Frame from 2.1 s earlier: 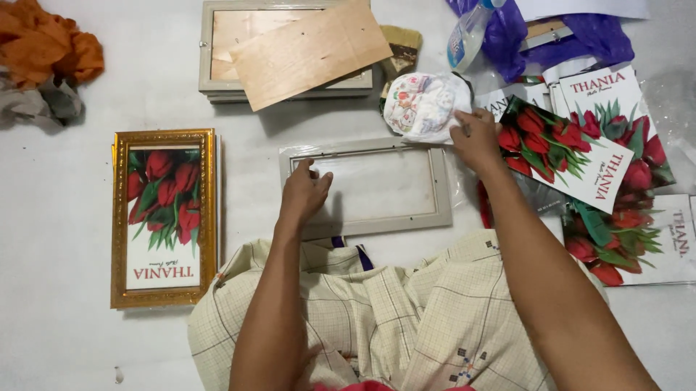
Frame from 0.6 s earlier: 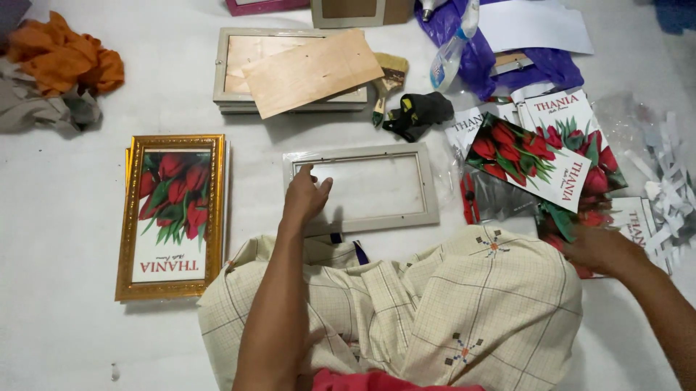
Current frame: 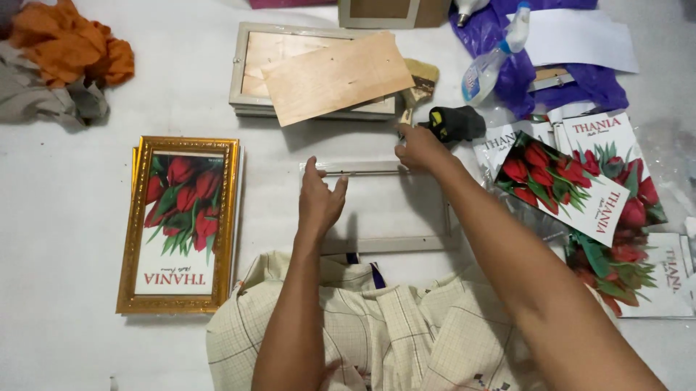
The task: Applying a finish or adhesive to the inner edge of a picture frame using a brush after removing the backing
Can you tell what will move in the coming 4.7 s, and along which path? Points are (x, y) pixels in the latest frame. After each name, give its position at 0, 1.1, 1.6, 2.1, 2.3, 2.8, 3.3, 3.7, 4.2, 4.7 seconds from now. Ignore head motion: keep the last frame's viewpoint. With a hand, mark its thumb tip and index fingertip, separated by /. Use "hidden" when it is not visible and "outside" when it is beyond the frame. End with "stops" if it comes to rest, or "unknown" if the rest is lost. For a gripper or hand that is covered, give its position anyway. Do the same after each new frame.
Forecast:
wide wooden paintbrush with green handle tip: (415, 93) (461, 73) (429, 178) (446, 190) (449, 193) (425, 198) (397, 212) (445, 195) (458, 187) (453, 186)
left hand: (344, 180)/(313, 161) (350, 179)/(318, 159) (377, 177)/(366, 175) (352, 192)/(331, 176) (309, 204)/(289, 172) (309, 235)/(287, 185) stops
right hand: (398, 146)/(396, 128) (459, 93)/(465, 92) (494, 170)/(481, 170) (443, 187)/(448, 182) (439, 198)/(443, 195) (421, 202)/(419, 200) (407, 208)/(398, 194) (454, 197)/(444, 184) (460, 185)/(463, 184) (461, 183)/(465, 186)

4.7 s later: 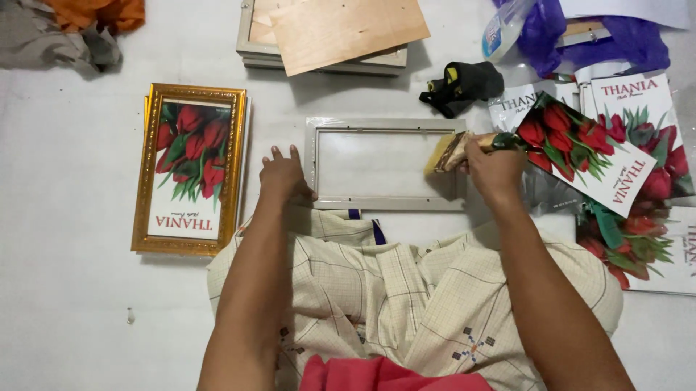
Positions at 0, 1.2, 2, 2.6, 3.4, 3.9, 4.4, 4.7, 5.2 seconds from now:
wide wooden paintbrush with green handle tip: (461, 149) (375, 163) (335, 143) (429, 160) (467, 144) (474, 148) (450, 168) (465, 148) (468, 151)
left hand: (312, 199)/(293, 150) (310, 200)/(291, 152) (308, 194)/(293, 150) (309, 198)/(292, 150) (319, 192)/(292, 149) (319, 191)/(291, 148) (319, 191)/(291, 148) (309, 153)/(288, 151) (307, 195)/(288, 148)
right hand: (470, 146)/(474, 150) (376, 158)/(379, 158) (328, 139)/(338, 147) (422, 150)/(438, 159) (473, 141)/(472, 141) (480, 148)/(474, 149) (466, 148)/(463, 157) (477, 146)/(475, 147) (477, 147)/(476, 153)

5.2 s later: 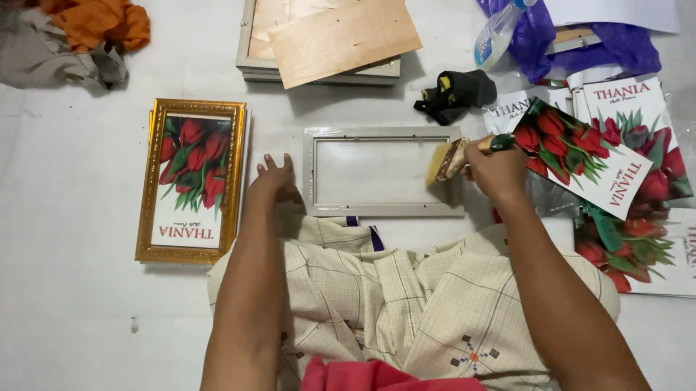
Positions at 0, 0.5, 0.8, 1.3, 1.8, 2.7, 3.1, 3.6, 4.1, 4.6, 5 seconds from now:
wide wooden paintbrush with green handle tip: (461, 155) (408, 159) (381, 172) (334, 179) (324, 177) (397, 183) (329, 190) (387, 172) (455, 165) (351, 184) (337, 175)
right hand: (470, 151)/(469, 157) (414, 160)/(418, 167) (397, 159)/(399, 164) (348, 164)/(352, 164) (338, 162)/(342, 167) (416, 158)/(425, 168) (344, 182)/(346, 180) (397, 162)/(402, 163) (464, 161)/(474, 159) (363, 169)/(367, 171) (345, 161)/(349, 166)

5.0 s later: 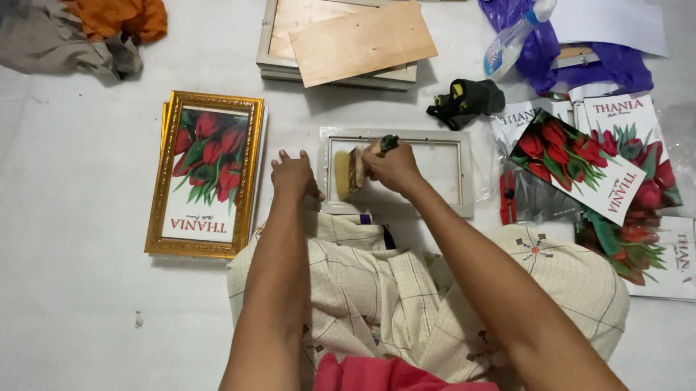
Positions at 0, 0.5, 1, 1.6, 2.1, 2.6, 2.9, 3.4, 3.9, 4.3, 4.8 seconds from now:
wide wooden paintbrush with green handle tip: (362, 163) (447, 156) (442, 170) (555, 117) (572, 167) (568, 159) (568, 159) (568, 159) (568, 159) (568, 159) (563, 169)
right hand: (363, 153)/(366, 158) (431, 153)/(445, 158) (442, 165)/(438, 163) (582, 119)/(573, 125) (623, 190)/(619, 189) (531, 152)/(544, 142) (474, 138)/(476, 122) (459, 124)/(454, 107) (460, 124)/(454, 107) (558, 167)/(587, 158) (568, 200)/(598, 205)

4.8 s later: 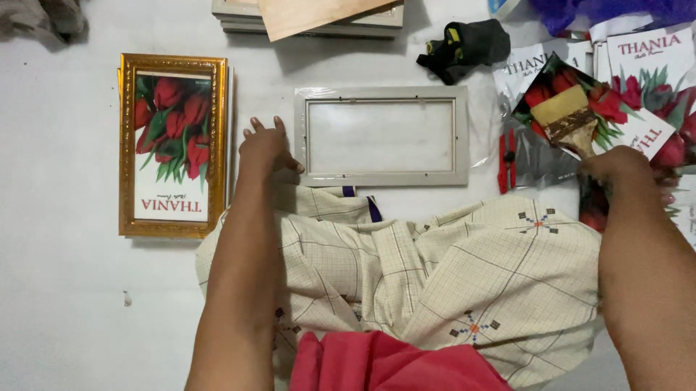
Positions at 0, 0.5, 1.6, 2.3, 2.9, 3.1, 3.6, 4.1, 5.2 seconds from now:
wide wooden paintbrush with green handle tip: (575, 133) (586, 47) (457, 102) (405, 132) (417, 157) (425, 145) (364, 160) (305, 158) (412, 149)
right hand: (583, 164)/(618, 168) (594, 100)/(605, 82) (480, 113)/(478, 93) (422, 161)/(404, 144) (443, 169)/(435, 159) (445, 160)/(437, 147) (390, 147)/(393, 145) (345, 136)/(345, 134) (449, 129)/(455, 127)

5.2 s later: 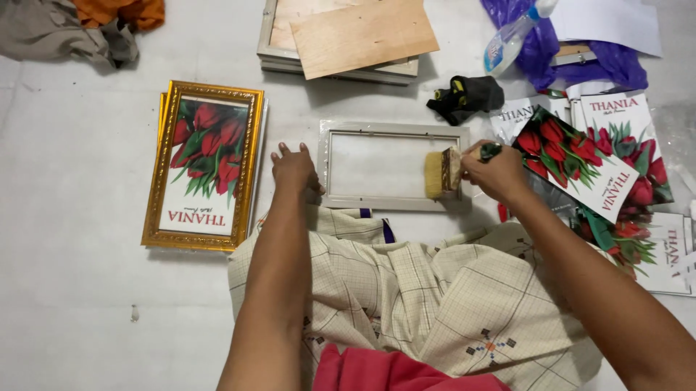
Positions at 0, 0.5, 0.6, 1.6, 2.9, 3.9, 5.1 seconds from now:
wide wooden paintbrush with green handle tip: (455, 167) (451, 168) (431, 183) (421, 148) (422, 166) (424, 157) (356, 171)
right hand: (462, 160)/(466, 159) (470, 167)/(470, 164) (453, 170)/(451, 168) (430, 175)/(426, 165) (433, 168)/(431, 163) (429, 171)/(427, 165) (360, 157)/(363, 156)

